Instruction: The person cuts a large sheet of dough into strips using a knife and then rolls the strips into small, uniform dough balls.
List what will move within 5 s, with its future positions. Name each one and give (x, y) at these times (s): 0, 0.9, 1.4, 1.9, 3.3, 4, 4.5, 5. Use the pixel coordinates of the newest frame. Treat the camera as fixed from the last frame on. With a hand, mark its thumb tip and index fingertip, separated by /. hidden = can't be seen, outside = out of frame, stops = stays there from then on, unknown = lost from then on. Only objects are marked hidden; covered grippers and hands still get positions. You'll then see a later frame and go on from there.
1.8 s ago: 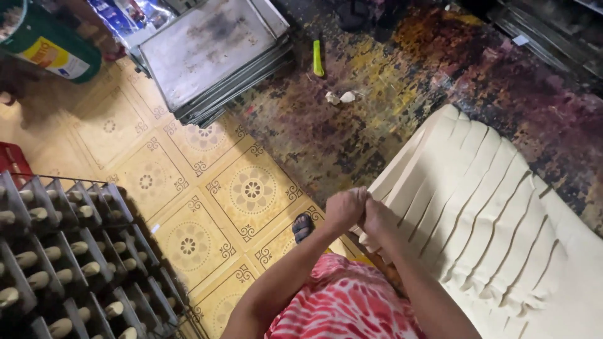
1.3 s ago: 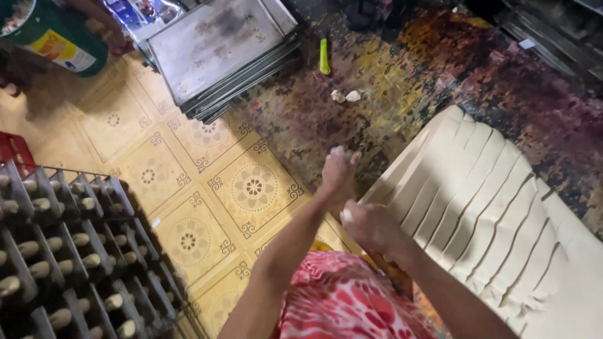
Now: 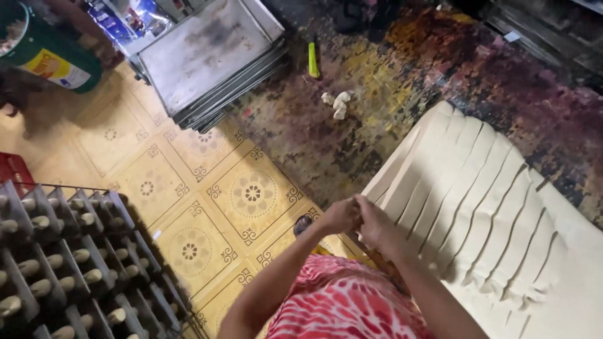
short dough strip: (359, 215) (358, 202) (355, 212) (356, 209) hidden hidden hidden hidden
dough strip: hidden hidden hidden hidden (566, 285) (535, 294) (398, 214) (366, 200)
left hand: (368, 220)/(364, 206) (362, 206)/(358, 202) (358, 194)/(349, 207) (361, 213)/(355, 210) (450, 220)/(454, 212) (529, 295)/(552, 279) (377, 193)/(385, 183) (344, 188)/(344, 197)
right hand: (356, 228)/(357, 199) (357, 202)/(356, 198) (358, 218)/(359, 220) (351, 207)/(352, 209) (523, 283)/(522, 282) (525, 290)/(538, 304) (429, 241)/(434, 238) (377, 213)/(388, 195)

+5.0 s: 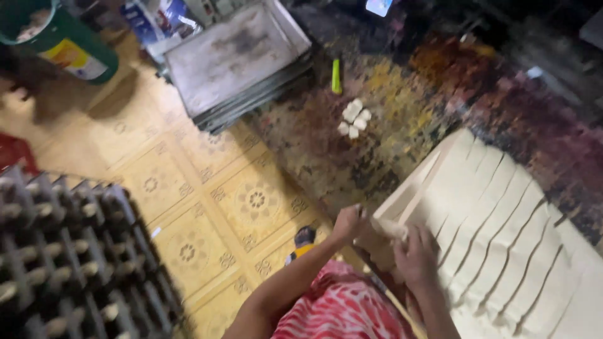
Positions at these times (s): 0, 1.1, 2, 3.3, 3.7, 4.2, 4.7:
dough strip: (388, 227) (381, 229) (386, 222) (387, 224) (385, 225) (374, 235) (382, 232)
left hand: (364, 212)/(363, 221) (382, 222)/(375, 221) (387, 215)/(379, 221) (384, 194)/(373, 201) (387, 240)/(381, 231) (377, 191)/(370, 200) (385, 232)/(381, 242)
right hand: (398, 241)/(411, 224) (380, 237)/(380, 218) (383, 236)/(388, 212) (379, 233)/(383, 233) (382, 233)/(386, 219) (376, 235)/(384, 238) (378, 248)/(384, 230)

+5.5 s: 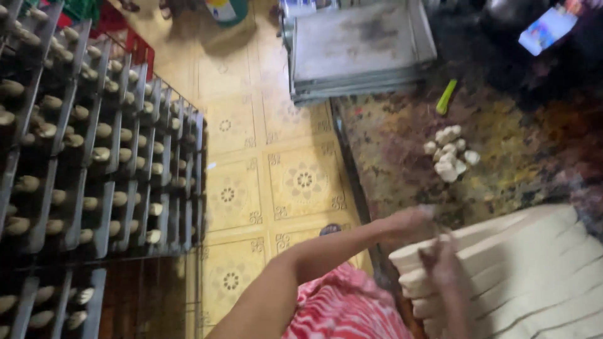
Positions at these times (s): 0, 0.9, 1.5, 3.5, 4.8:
dough strip: (439, 241) (445, 242) (430, 257) hidden hidden
dough strip: hidden hidden hidden outside (421, 260)
left hand: (432, 245)/(438, 232) (437, 222)/(432, 197) (439, 250)/(421, 261) outside (419, 262)/(426, 260)
right hand: (417, 253)/(445, 242) (434, 244)/(443, 246) (419, 275)/(423, 275) outside (414, 277)/(428, 277)

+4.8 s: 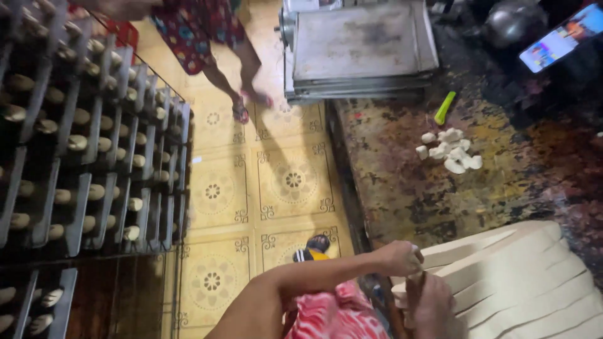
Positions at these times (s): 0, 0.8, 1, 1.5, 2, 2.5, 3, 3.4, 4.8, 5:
dough strip: (417, 264) (423, 268) (450, 261) (435, 269) (453, 246) (441, 269) (439, 262) (437, 271) (453, 255) (431, 269)
left hand: (418, 267)/(424, 264) (434, 259)/(421, 259) (449, 233)/(446, 204) (441, 265)/(425, 269) (448, 253)/(445, 226) (445, 264)/(428, 262) (435, 271)/(437, 259) (450, 260)/(430, 265) (440, 240)/(441, 221) (430, 276)/(423, 273)
right hand: (410, 280)/(422, 280) (410, 281)/(412, 281) (438, 264)/(446, 267) (416, 290)/(429, 279) (466, 261)/(458, 252) (434, 285)/(433, 279) (452, 264)/(443, 262) (435, 286)/(432, 281) (442, 258)/(447, 254) (426, 281)/(433, 272)

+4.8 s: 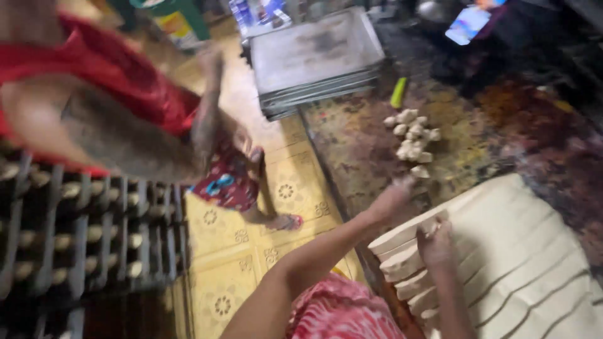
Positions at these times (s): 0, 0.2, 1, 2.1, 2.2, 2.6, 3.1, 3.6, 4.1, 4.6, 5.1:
dough strip: (432, 224) (410, 239) (417, 230) (412, 248) (415, 240) (403, 246) (401, 250) (404, 244) hidden hidden hidden
left hand: (411, 208)/(410, 192) (407, 244)/(403, 243) (422, 236)/(419, 220) (417, 241)/(409, 249) (421, 234)/(409, 248) (408, 228)/(399, 235) (405, 252)/(402, 248) (413, 231)/(399, 237) (414, 224)/(413, 219) (522, 187)/(534, 167) (505, 182)/(516, 176)
right hand: (423, 229)/(428, 225) (409, 251)/(414, 242) (416, 245)/(420, 229) (403, 265)/(417, 242) (399, 261)/(415, 241) (390, 262)/(396, 255) (405, 260)/(405, 239) (401, 260)/(402, 262) (412, 264)/(414, 260) (427, 262)/(435, 264) (430, 223)/(433, 230)

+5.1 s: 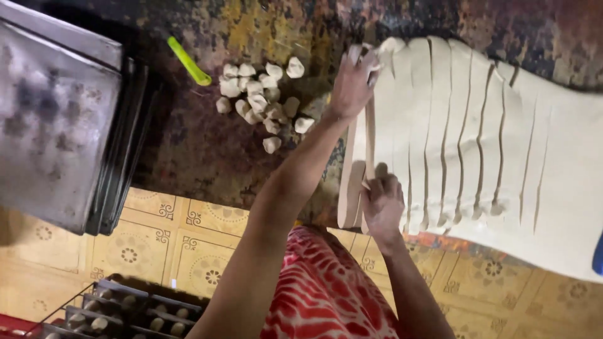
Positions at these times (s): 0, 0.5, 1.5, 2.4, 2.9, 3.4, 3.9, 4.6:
long dough strip: (382, 132) (386, 131) (352, 161) (377, 187) (408, 173) (407, 193) (399, 177) (401, 195)
left hand: (376, 68)/(378, 54) (369, 102)/(370, 90) (271, 198)/(252, 189) (269, 223)/(258, 214) (300, 230)/(305, 240) (283, 208)/(263, 195) (308, 219)/(309, 224) (317, 230)/(317, 228)
right hand: (364, 184)/(372, 185) (376, 187)/(388, 178) (402, 126)/(406, 117) (425, 195)/(422, 168) (313, 246)/(307, 226) (306, 244)/(306, 230) (321, 230)/(317, 214) (328, 247)/(315, 227)

